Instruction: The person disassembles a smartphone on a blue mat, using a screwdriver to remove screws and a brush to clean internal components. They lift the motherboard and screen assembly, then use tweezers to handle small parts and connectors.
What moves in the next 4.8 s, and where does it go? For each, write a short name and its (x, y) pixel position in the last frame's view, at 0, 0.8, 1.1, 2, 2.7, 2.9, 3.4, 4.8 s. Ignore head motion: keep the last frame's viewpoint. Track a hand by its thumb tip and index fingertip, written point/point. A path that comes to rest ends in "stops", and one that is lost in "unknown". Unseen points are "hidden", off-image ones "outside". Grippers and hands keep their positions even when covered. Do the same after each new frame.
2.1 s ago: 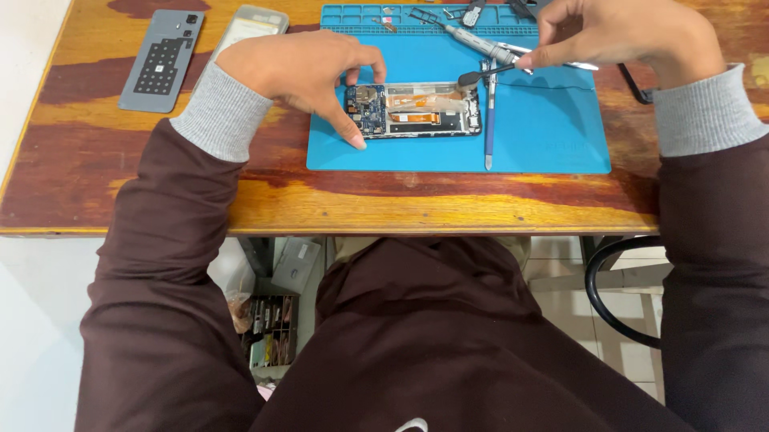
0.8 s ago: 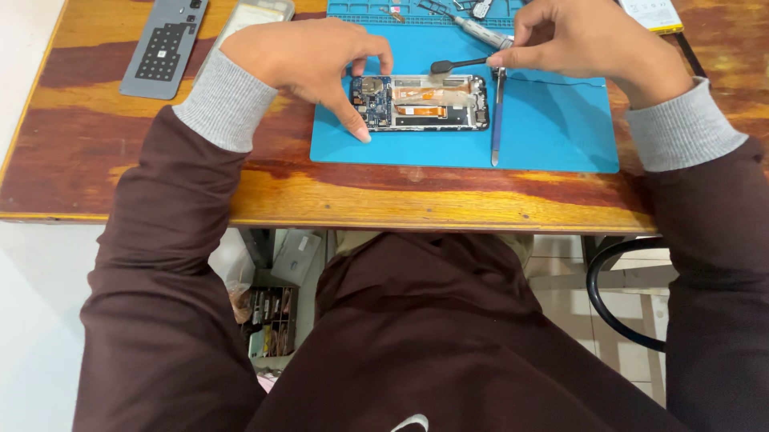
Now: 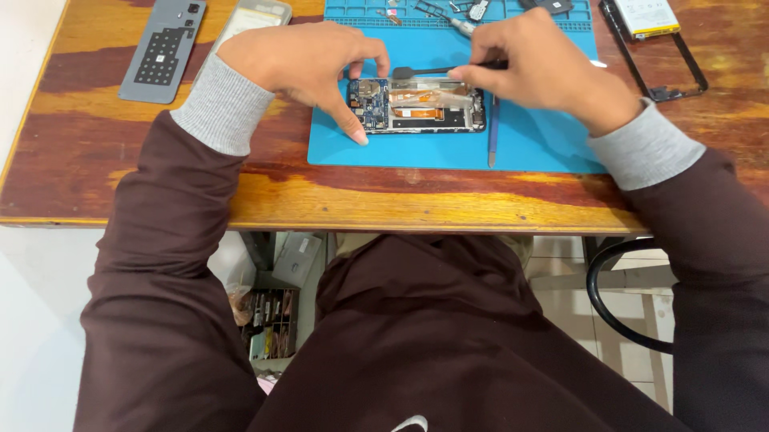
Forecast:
small black brush: (454, 70) (468, 66) (453, 96) (475, 69) (475, 73) (478, 72) (474, 71) (471, 71)
left hand: (356, 145)/(379, 74) (358, 146)/(379, 72) (356, 144)/(378, 71) (380, 136)/(389, 104) (385, 141)/(369, 109) (385, 137)/(362, 103) (395, 131)/(379, 108) (394, 131)/(364, 101)
right hand: (458, 81)/(483, 71) (473, 74)/(497, 69) (465, 97)/(483, 91) (482, 74)/(500, 71) (482, 79)/(501, 69) (482, 79)/(501, 71) (478, 77)/(496, 72) (478, 79)/(494, 67)

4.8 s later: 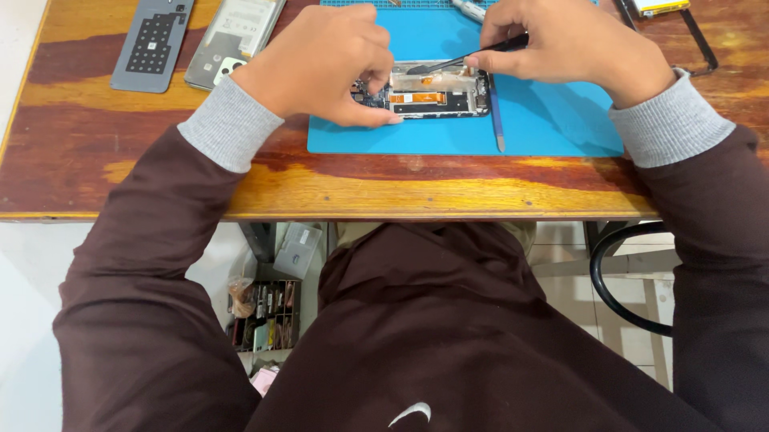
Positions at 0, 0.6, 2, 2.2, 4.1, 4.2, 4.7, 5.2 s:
opened smartphone chassis: (421, 91) (420, 91) (420, 90) (420, 91) (405, 95) stops
small black brush: (469, 55) (460, 83) (526, 14) (493, 61) (506, 52) hidden hidden hidden
small blue circuit board: hidden hidden (501, 52) hidden hidden hidden (489, 71) (484, 64)
left hand: (390, 120)/(358, 89) (390, 128)/(395, 75) (403, 121)/(397, 107) (403, 123)/(398, 109) (394, 129)/(374, 110) (394, 130)/(373, 110) (396, 137)/(376, 118) (418, 129)/(411, 95)
right hand: (476, 64)/(493, 51) (467, 89)/(482, 75) (517, 49)/(535, 19) (504, 80)/(496, 61) (494, 30)/(492, 38) (492, 46)/(482, 49) (499, 95)/(483, 50) (491, 65)/(484, 47)

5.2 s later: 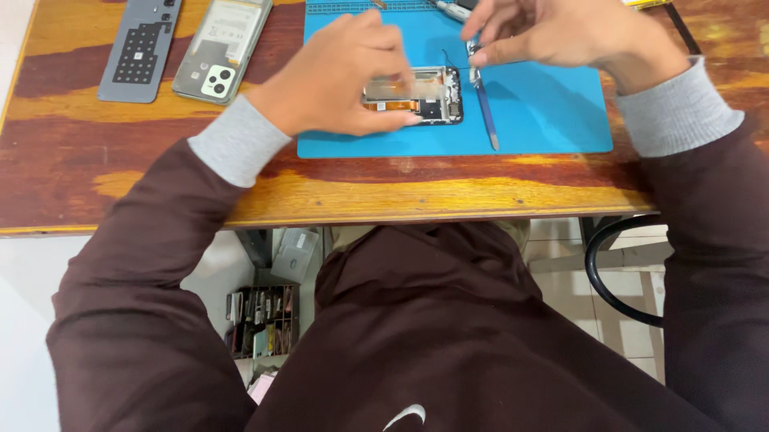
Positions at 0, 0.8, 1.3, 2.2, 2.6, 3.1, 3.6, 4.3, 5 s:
small blue circuit board: (473, 58) (457, 78) (456, 74) (449, 78) (448, 79) (469, 55) (459, 77) (451, 79) (450, 83)
left hand: (408, 125)/(400, 91) (435, 125)/(438, 78) (433, 126)/(435, 80) stops
right hand: (479, 58)/(472, 40) (463, 68)/(454, 59) (467, 50)/(459, 51) (458, 59)/(445, 54) (459, 64)/(445, 54) (484, 40)/(476, 35) (481, 81)/(464, 68) (469, 77)/(454, 69) (453, 76)/(450, 65)

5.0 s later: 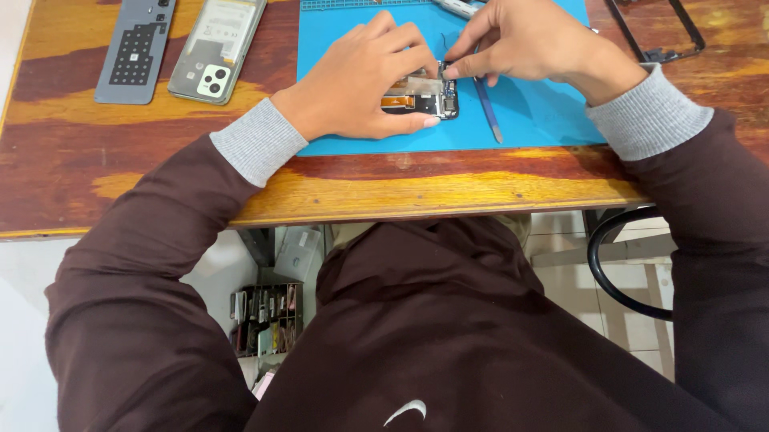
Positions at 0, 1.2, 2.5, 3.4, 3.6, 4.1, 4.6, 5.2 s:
opened smartphone chassis: (398, 92) (395, 95) (395, 90) (390, 89) (385, 81) (394, 69) (391, 67) (401, 69)
small blue circuit board: (448, 82) (446, 85) (446, 78) (442, 80) (435, 87) (418, 111) (418, 114) (423, 106)
left hand: (425, 124)/(427, 79) (425, 125)/(436, 74) (427, 120)/(415, 76) (417, 122)/(418, 79) (394, 121)/(417, 78) (392, 149)/(396, 98) (401, 153)/(406, 113) (407, 138)/(400, 115)
right hand: (451, 74)/(448, 64) (460, 94)/(452, 59) (458, 91)/(441, 56) (461, 89)/(435, 61) (460, 94)/(433, 67) (442, 117)/(437, 100) (448, 118)/(435, 106) (457, 113)/(441, 103)

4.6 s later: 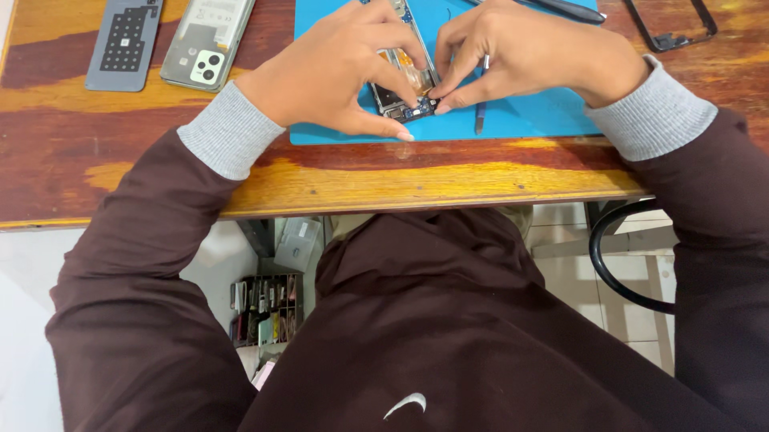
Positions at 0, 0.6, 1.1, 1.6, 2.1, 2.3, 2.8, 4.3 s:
opened smartphone chassis: (392, 61) (401, 64) (402, 65) (405, 53) stops
small blue circuit board: (418, 109) (424, 101) (430, 101) stops
blue-handled metal tweezers: (483, 79) (483, 79) (483, 79) (483, 79) (483, 79) (485, 79) (490, 79) (499, 86)
left hand: (401, 148)/(407, 108) (407, 134)/(401, 110) (406, 132)/(402, 107) (410, 130)/(390, 107) (408, 128)/(407, 102) (409, 123)/(409, 99) (413, 123)/(413, 101) (415, 119)/(417, 88)
right hand: (449, 113)/(435, 101) (458, 108)/(442, 98) (458, 107)/(441, 96) (462, 107)/(444, 95) (469, 110)/(447, 98) (466, 114)/(454, 101) (473, 106)/(457, 89) (465, 108)/(457, 90)

